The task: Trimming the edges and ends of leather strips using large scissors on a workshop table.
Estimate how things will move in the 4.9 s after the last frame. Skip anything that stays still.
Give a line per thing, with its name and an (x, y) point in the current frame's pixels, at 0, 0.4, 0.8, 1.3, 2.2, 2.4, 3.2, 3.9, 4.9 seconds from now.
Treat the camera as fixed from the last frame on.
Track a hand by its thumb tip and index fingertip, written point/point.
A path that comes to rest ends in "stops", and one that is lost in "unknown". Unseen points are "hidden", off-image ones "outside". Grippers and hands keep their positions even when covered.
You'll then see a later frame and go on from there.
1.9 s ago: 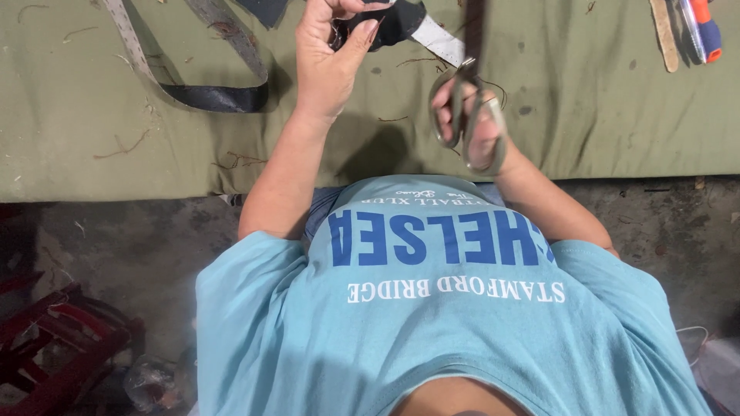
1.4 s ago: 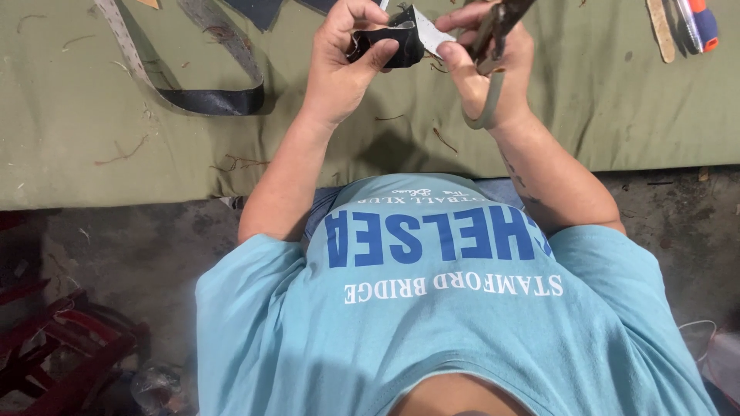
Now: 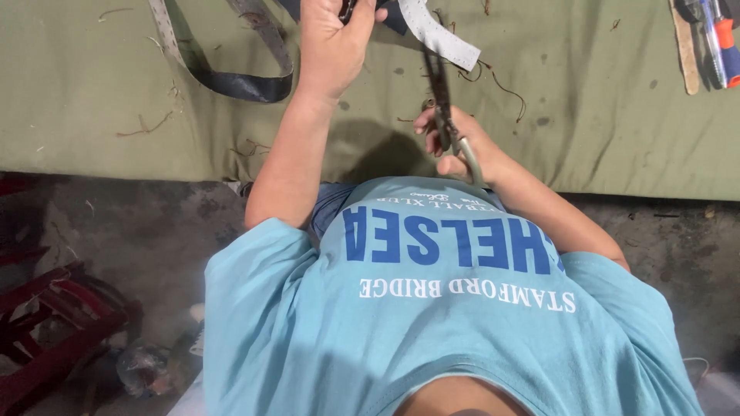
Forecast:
large metal scissors: (445, 119) (436, 109) (436, 104) (442, 114) (445, 108) (443, 111) (446, 109) (454, 119) (458, 104)
black leather strip with white backing: (414, 14) (416, 20) (421, 23) (429, 24) (421, 25) (420, 26) (423, 29) (436, 37) (438, 48)
left hand: outside (377, 10)/outside (382, 9)/outside (402, 20)/(420, 2) (399, 8)/outside (397, 4)/outside (399, 12)/outside (434, 38)/(442, 5) (437, 75)/(455, 18)
right hand: (444, 167)/(421, 126) (445, 146)/(418, 133) (451, 140)/(421, 135) (452, 146)/(437, 145) (460, 150)/(431, 134) (460, 152)/(431, 137) (461, 147)/(432, 136) (477, 156)/(444, 153) (466, 120)/(446, 133)

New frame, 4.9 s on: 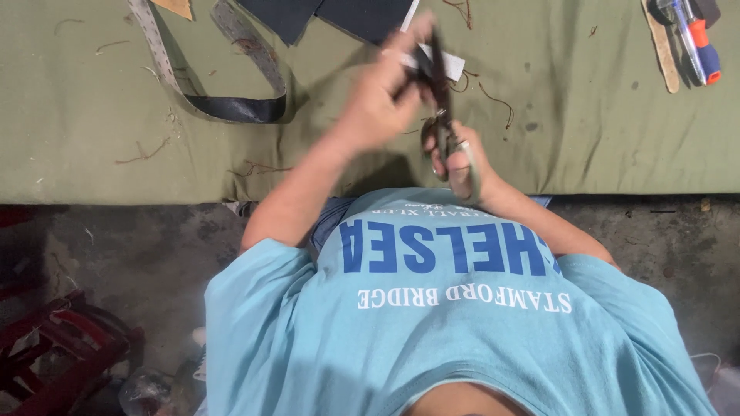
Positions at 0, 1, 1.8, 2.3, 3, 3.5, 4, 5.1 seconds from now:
large metal scissors: (443, 116) (428, 119) (424, 122) (426, 122) (527, 92) (467, 101) (461, 102) (511, 56)
black leather strip with white backing: (419, 64) (380, 42) (377, 41) (374, 49) (385, 61) (375, 57) (396, 59) (384, 55)
left hand: (420, 89)/(432, 35) (352, 58)/(378, 28) (356, 51)/(383, 31) (366, 54)/(391, 41) (361, 81)/(383, 37) (385, 100)/(407, 95) (426, 118)/(422, 121) (356, 70)/(372, 66)
right hand: (452, 130)/(434, 143) (450, 164)/(420, 148) (445, 165)/(417, 151) (449, 165)/(417, 149) (545, 162)/(469, 129) (441, 120)/(452, 98) (446, 114)/(453, 107) (499, 79)/(521, 73)

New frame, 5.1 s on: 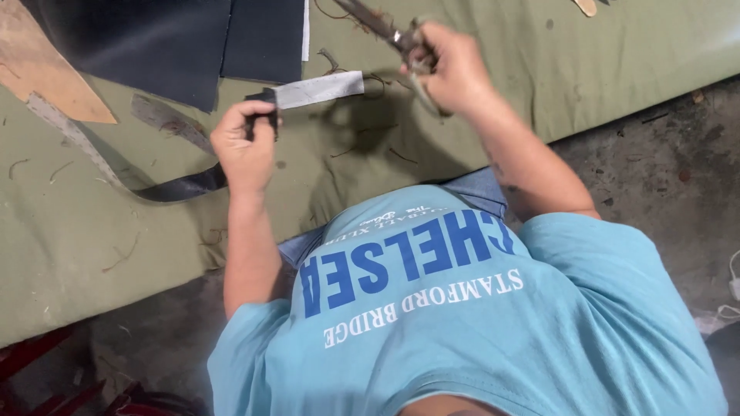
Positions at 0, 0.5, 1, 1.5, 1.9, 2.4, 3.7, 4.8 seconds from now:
large metal scissors: (407, 46) (439, 51) (418, 55) (419, 74) stops
black leather strip with white backing: (283, 96) (292, 95) (232, 104) (265, 108) (256, 116) (259, 100) (270, 102) (270, 102)
blue and clear ballpoint pen: hidden hidden hidden hidden hidden outside (285, 126) hidden
left hand: (264, 119)/(275, 110) (272, 127)/(279, 108) (193, 118)/(181, 110) (230, 141)/(224, 120) (221, 128)/(224, 140) (277, 132)/(275, 123) (318, 134)/(328, 125) outside
right hand: (404, 72)/(420, 60) (450, 71)/(457, 39) (439, 71)/(443, 42) (435, 96)/(455, 60) outside outside (330, 146)/(326, 144) (385, 104)/(380, 106)

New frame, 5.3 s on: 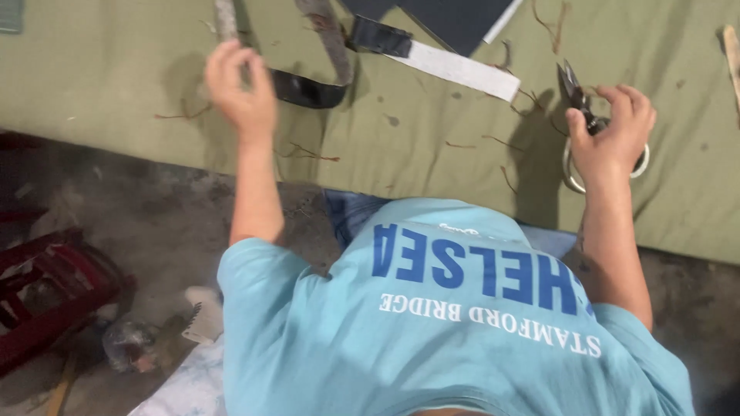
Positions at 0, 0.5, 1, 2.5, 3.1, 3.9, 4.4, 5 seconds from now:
large metal scissors: (587, 116) (588, 121) (577, 141) (519, 164) (572, 154) (510, 172) (509, 174) (521, 165)
black leather strip with white backing: (423, 55) (424, 55) (414, 51) (498, 102) (510, 113) (488, 129) (483, 121) (495, 123)
left hand: (248, 61)/(249, 55) (380, 51)/(380, 31) (378, 44)/(375, 24) (505, 89)/(521, 78) (504, 115)/(527, 103) (495, 79)/(517, 66) (486, 61)/(499, 61) (488, 77)/(483, 102)
right hand: (569, 112)/(593, 94) (575, 146)/(604, 124) (570, 174)/(582, 158) (555, 225)/(474, 182) (578, 220)/(516, 177) (541, 240)/(476, 193) (548, 241)/(476, 198) (558, 225)/(480, 192)

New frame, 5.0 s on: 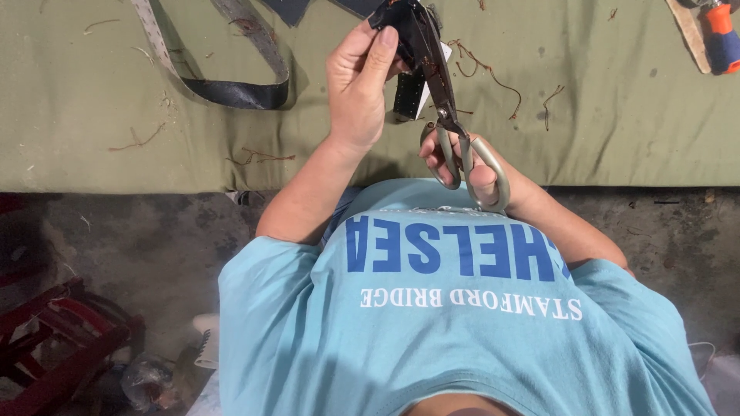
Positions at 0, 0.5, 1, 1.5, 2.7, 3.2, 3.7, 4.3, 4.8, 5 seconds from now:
large metal scissors: (449, 120) (482, 102) (575, 84) (538, 82) (538, 87) (485, 122) (536, 63) (466, 128) (456, 130) (456, 130)
black leather strip with white backing: (408, 81) (419, 75) (447, 99) (455, 96) (441, 77) (391, 67) (447, 83) (365, 81) (372, 91) (376, 95)
left hand: (391, 36)/(396, 63) (396, 49)/(410, 43) (443, 83)/(441, 96) (449, 94)/(451, 97) (432, 72)/(441, 57) (388, 18)/outside (444, 88)/(456, 74) (382, 11)/(391, 17) (399, 27)/(414, 13) (406, 34)/(422, 21)
right hand: (491, 172)/(425, 159) (526, 167)/(442, 134) (490, 93)/(510, 73) (472, 97)/(491, 76) (492, 95)/(496, 91) (464, 138)/(459, 117) (489, 77)/(503, 54) (468, 163)/(439, 125) (479, 169)/(432, 150) (481, 167)/(433, 150)

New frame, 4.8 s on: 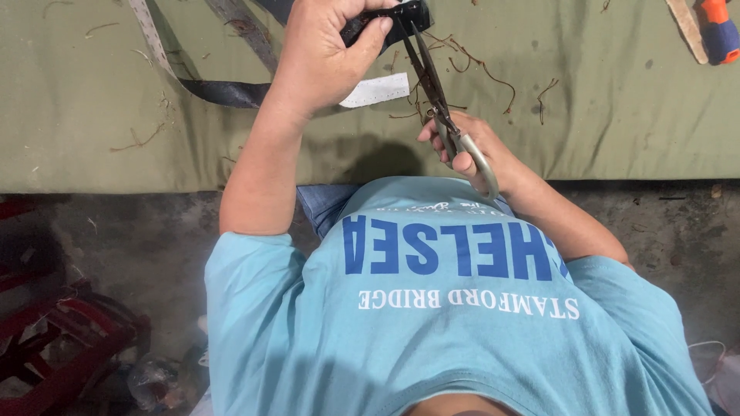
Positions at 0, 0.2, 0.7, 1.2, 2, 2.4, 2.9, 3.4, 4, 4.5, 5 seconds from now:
large metal scissors: (445, 121) (445, 121) (450, 121) (448, 118) (441, 123) (436, 125) (471, 87) (472, 71) (468, 70) (497, 58) (498, 57)
black leather strip with white backing: (358, 83) (363, 87) (397, 65) (402, 64) (405, 68) (402, 71) (403, 73) (339, 119) stops
left hand: (384, 18)/(397, 3) (390, 24)/(406, 11) (409, 45)/(404, 57) (406, 43)/(404, 55) (402, 58)/(392, 74) (403, 62)/(393, 77) (398, 79)/(404, 76) (414, 108)/(413, 121) (431, 99)/(415, 122) (433, 104)/(423, 119) (430, 107)/(425, 118)
right hand: (467, 159)/(424, 143) (468, 157)/(424, 143) (468, 163)/(438, 148) (465, 160)/(438, 148) (461, 161)/(433, 151) (453, 162)/(427, 155) (474, 107)/(448, 113) (444, 94)/(450, 89) (438, 102)/(449, 88) (452, 90)/(465, 78) (452, 92)/(465, 79)

